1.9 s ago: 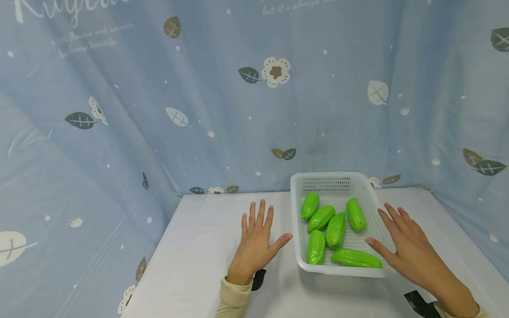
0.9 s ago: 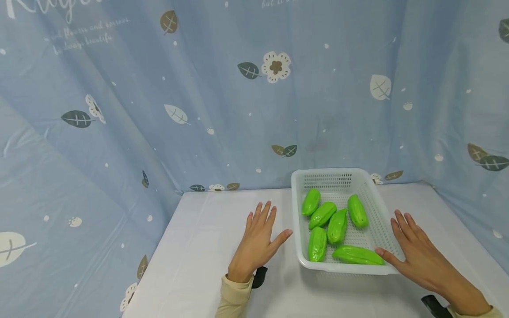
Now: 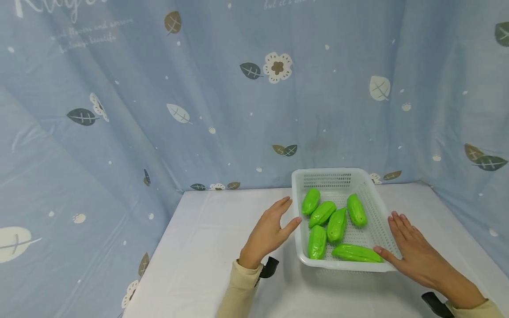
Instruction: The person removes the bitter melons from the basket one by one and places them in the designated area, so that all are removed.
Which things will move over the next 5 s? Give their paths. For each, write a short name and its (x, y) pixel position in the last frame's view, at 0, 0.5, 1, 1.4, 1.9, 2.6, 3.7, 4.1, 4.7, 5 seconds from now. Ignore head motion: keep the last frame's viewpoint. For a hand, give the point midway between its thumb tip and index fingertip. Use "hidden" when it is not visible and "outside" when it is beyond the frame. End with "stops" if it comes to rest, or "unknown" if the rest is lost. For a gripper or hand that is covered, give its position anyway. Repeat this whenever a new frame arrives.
green bitter melon: (336, 225) (336, 225) (336, 225) (336, 225) (336, 225) (338, 228) (340, 227) (340, 227) (343, 221) (345, 218)
left hand: (297, 210) (312, 189) (333, 187) (342, 203) (339, 217) (340, 223) (338, 227) (338, 226) (341, 221) (342, 215)

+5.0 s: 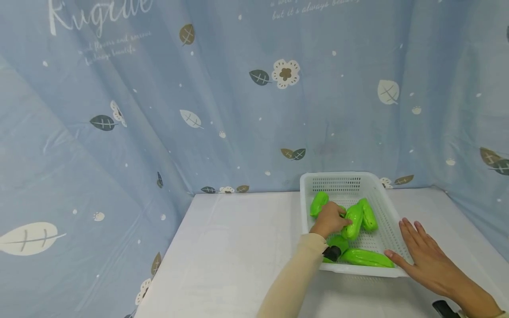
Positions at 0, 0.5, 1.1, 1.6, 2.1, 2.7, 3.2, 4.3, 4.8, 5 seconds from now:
green bitter melon: (353, 222) (349, 217) (343, 213) (335, 210) (323, 207) (311, 205) (302, 204) (276, 208) (267, 213) (266, 216)
left hand: (351, 219) (345, 216) (339, 212) (330, 210) (318, 207) (306, 204) (295, 203) (268, 210) (259, 215) (258, 217)

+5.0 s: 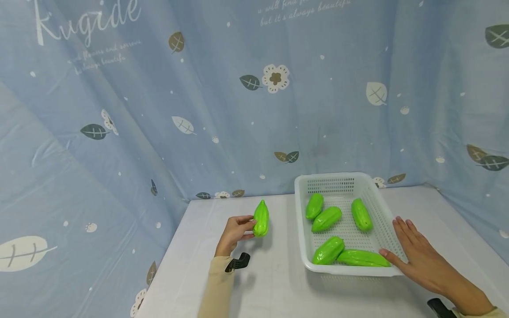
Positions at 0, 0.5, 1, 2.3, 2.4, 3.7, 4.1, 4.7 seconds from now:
green bitter melon: (261, 219) (260, 225) (259, 230) (258, 233) stops
left hand: (253, 221) (253, 227) (252, 233) (250, 234) (249, 234) (241, 222) (249, 217) (271, 216)

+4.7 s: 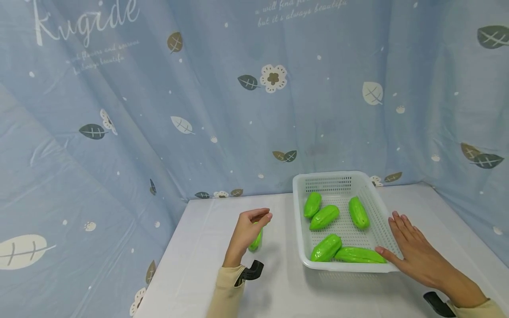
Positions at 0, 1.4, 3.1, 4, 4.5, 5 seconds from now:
green bitter melon: (326, 248) (326, 248) (334, 244) (334, 242) (334, 239) (332, 236)
left hand: (269, 214) (318, 233) (329, 249) (332, 248) (333, 237) (329, 232)

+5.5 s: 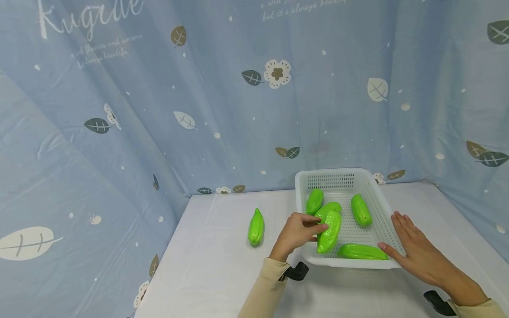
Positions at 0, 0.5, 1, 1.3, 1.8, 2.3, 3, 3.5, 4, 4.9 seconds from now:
green bitter melon: (329, 231) (322, 229) (312, 226) (305, 224) (297, 221) (279, 216) (259, 212) (248, 210) (241, 214) (239, 218)
left hand: (326, 226) (319, 224) (308, 221) (301, 219) (292, 216) (272, 211) (252, 207) (240, 206) (233, 210) (231, 215)

